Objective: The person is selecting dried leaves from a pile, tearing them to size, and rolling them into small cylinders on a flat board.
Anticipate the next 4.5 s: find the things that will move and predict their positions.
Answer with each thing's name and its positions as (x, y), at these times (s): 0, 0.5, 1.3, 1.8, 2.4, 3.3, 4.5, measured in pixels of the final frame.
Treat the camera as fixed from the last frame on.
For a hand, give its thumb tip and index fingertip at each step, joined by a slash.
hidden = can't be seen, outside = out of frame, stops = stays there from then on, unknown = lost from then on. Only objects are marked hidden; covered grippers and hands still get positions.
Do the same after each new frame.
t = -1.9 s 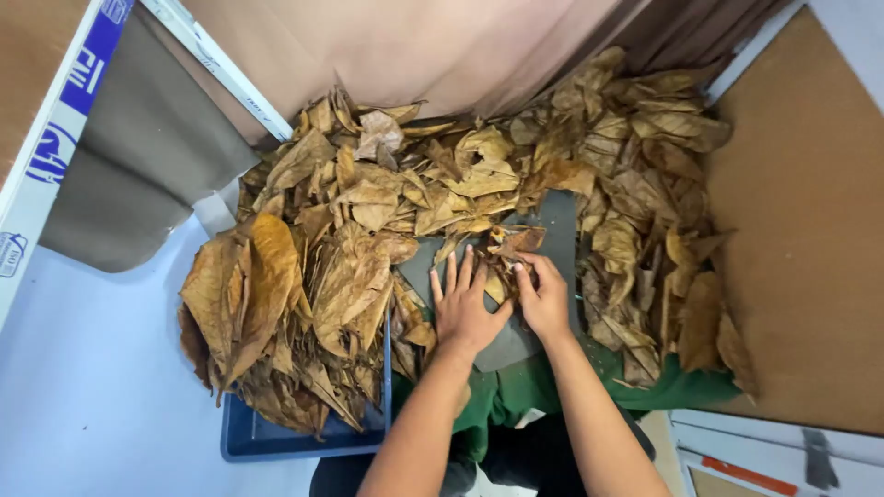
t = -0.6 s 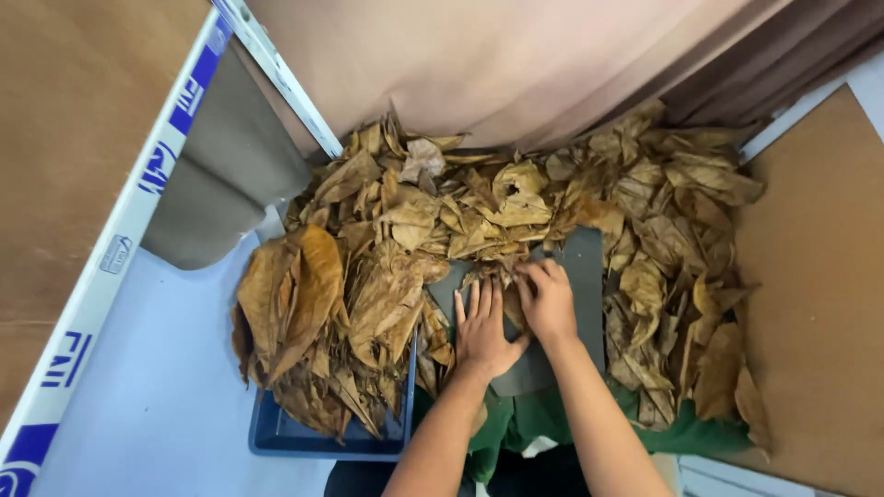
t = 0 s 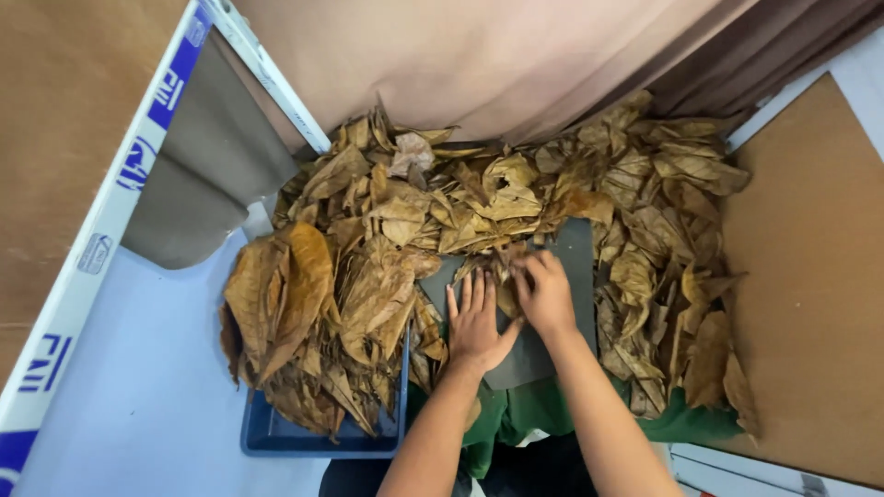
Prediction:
crumpled wad of brown leaves: (517, 260) (513, 245) (515, 279) (517, 250) (527, 243) (548, 286) (542, 268)
small golden dried leaf: (506, 295) (501, 292) (497, 291) (504, 290) (501, 281) (510, 284) (254, 259)
left hand: (522, 317)/(492, 274) (517, 323)/(489, 272) (519, 324)/(489, 274) (519, 318)/(488, 266) (516, 316)/(506, 271) (521, 311)/(508, 291) (252, 280)/(248, 271)
right hand: (518, 271)/(517, 270) (515, 255)/(515, 251) (522, 302)/(521, 303) (519, 254)/(516, 252) (523, 249)/(522, 243) (553, 313)/(558, 298) (542, 291)/(551, 277)

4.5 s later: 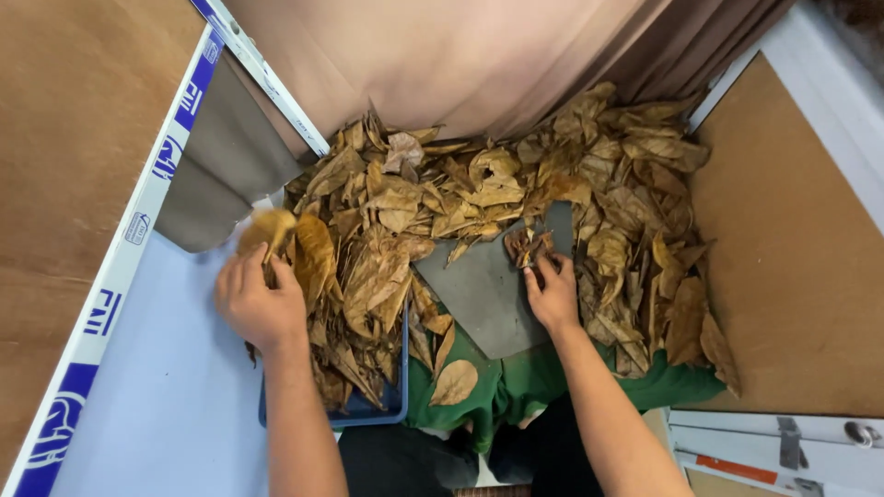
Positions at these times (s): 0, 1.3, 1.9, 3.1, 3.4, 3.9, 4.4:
small golden dried leaf: (267, 233) (312, 233) hidden (309, 231) stops
large orange-brown dried leaf: (315, 258) (315, 258) (363, 197) (261, 249) (283, 258) stops
left hand: (265, 256)/(261, 247) (343, 232)/(298, 229) (360, 208)/(355, 210) (374, 215)/(325, 211) (496, 170)/(492, 166) (484, 159)/(483, 164) (493, 146)/(499, 148)

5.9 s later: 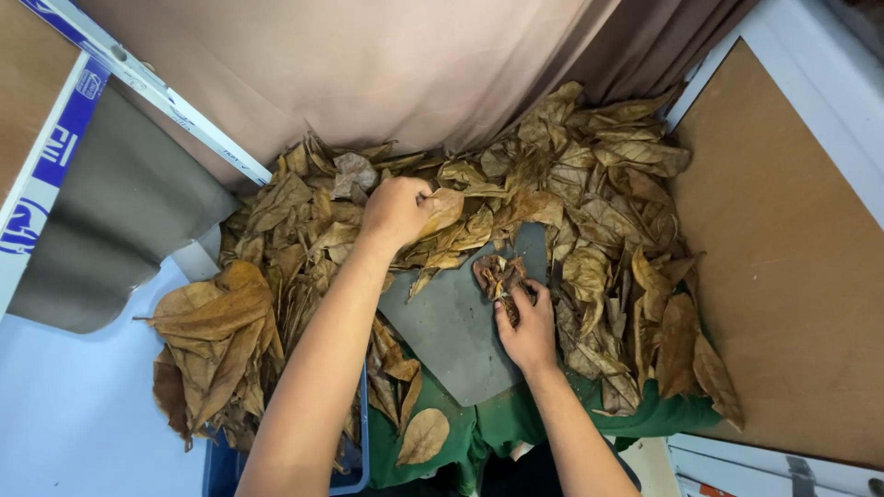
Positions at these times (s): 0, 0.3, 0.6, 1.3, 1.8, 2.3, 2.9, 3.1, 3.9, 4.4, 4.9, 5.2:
crumpled wad of brown leaves: (499, 277) (498, 277) (503, 277) (503, 276) (502, 301) (475, 276) (467, 293) (467, 275) (461, 297) (468, 278) (464, 303) (463, 295)
small tan dried leaf: (441, 210) (457, 210) (479, 318) (455, 322) (461, 327) (458, 328) (451, 319) (452, 322) (450, 324) (450, 321) (450, 330) (454, 328)
left hand: (438, 209)/(435, 205) (448, 203)/(445, 183) (474, 321)/(477, 314) (472, 346)/(462, 321) (482, 358)/(447, 309) (481, 360)/(443, 307) (477, 355)/(446, 308) (480, 358)/(438, 297) stops
right hand: (502, 302)/(509, 288) (501, 305)/(510, 287) (502, 306)/(511, 289) (511, 301)/(513, 288) (513, 326)/(519, 313) (472, 288)/(471, 280) (475, 306)/(472, 303) (466, 283)/(467, 277) (467, 302)/(466, 295) (474, 284)/(472, 283) (480, 313)/(474, 305) (476, 306)/(475, 296)

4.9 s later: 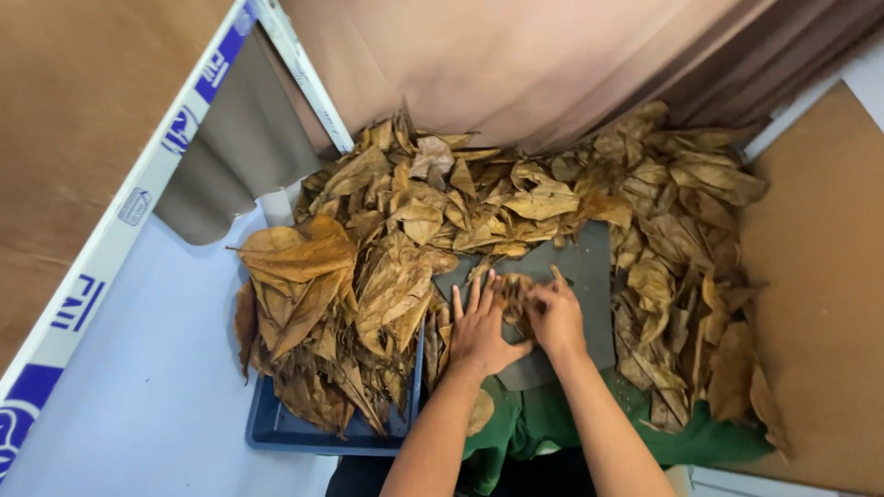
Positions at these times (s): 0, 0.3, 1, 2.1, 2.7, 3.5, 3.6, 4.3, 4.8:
crumpled wad of brown leaves: (519, 294) (520, 286) (521, 296) (518, 270) (555, 294) (571, 288) (572, 287) (575, 291) (552, 302)
small tan dried leaf: (512, 312) (516, 311) (514, 313) (514, 306) (515, 298) (510, 279) (507, 284) (542, 301) (540, 316)
left hand: (537, 342)/(504, 278) (541, 338)/(505, 281) (540, 338)/(505, 278) (534, 342)/(502, 281) (535, 337)/(519, 293) (538, 311)/(526, 284) (536, 306)/(525, 282) (533, 316)/(538, 308) (550, 334)/(532, 295)
right hand: (533, 307)/(529, 298) (530, 299)/(533, 289) (530, 313)/(531, 301) (519, 275)/(521, 268) (563, 313)/(566, 302) (577, 308)/(583, 296) (580, 306)/(586, 294) (578, 306)/(583, 297) (560, 313)/(561, 302)

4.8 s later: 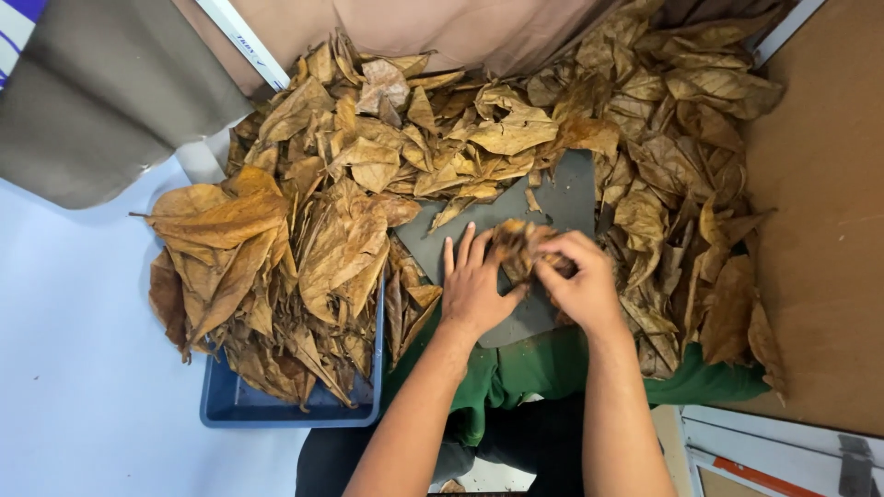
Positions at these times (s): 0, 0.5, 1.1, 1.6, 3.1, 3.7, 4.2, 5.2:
crumpled wad of brown leaves: (526, 248) (522, 206) (526, 201) (521, 227) (519, 201) (559, 231) (564, 226) (567, 224)
small tan dried leaf: (514, 265) (505, 251) (509, 250) (508, 255) (511, 250) (512, 237) (518, 234) (195, 215)
left hand: (525, 285)/(504, 242) (523, 288)/(491, 225) (524, 290)/(495, 228) (529, 293)/(493, 228) (529, 288)/(508, 221) (507, 274)/(504, 256) (510, 268)/(511, 265) (188, 250)/(190, 254)
right hand: (535, 261)/(535, 248) (524, 222)/(523, 210) (527, 216)/(528, 206) (532, 237)/(532, 232) (533, 205)/(532, 195) (578, 246)/(579, 233) (577, 240)/(580, 228) (582, 240)/(583, 229)

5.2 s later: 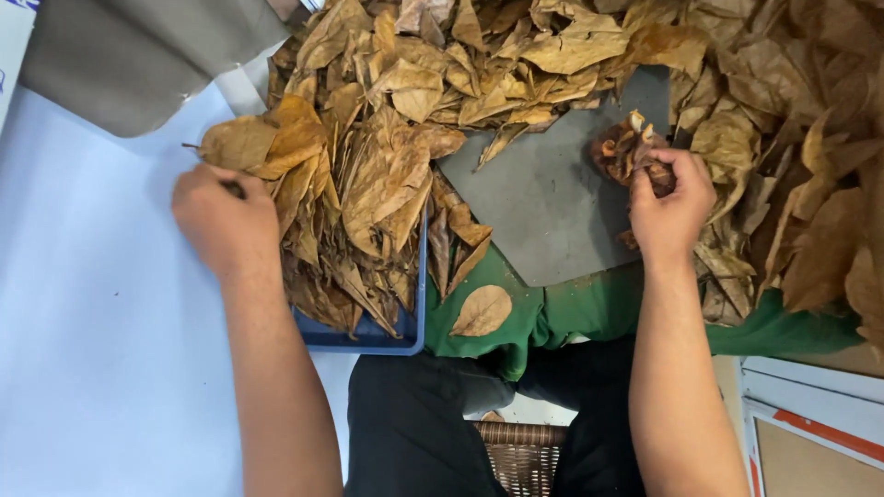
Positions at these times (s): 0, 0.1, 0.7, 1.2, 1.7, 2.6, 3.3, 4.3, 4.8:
crumpled wad of brown leaves: (630, 152) (630, 152) (631, 150) (630, 152) (611, 165) (606, 172) (594, 170) (599, 162) (596, 157)
narrow dark brown dried leaf: (439, 246) (439, 246) (444, 202) (495, 200) (564, 197) (573, 185) (556, 194) stops
left hand: (234, 181)/(235, 184) (256, 179)/(252, 191) (447, 237)/(448, 240) (445, 210)/(447, 217) (558, 158)/(565, 160) (577, 151)/(589, 146) (553, 190)/(562, 151) (550, 197)/(562, 185) (556, 203)/(548, 165)
right hand: (647, 170)/(650, 156) (647, 170)/(648, 157) (646, 171)/(653, 152) (644, 169)/(651, 153) (604, 182)/(611, 161) (583, 186)/(591, 186) (571, 188)/(581, 184) (571, 193)/(591, 188) (571, 184)/(587, 178)

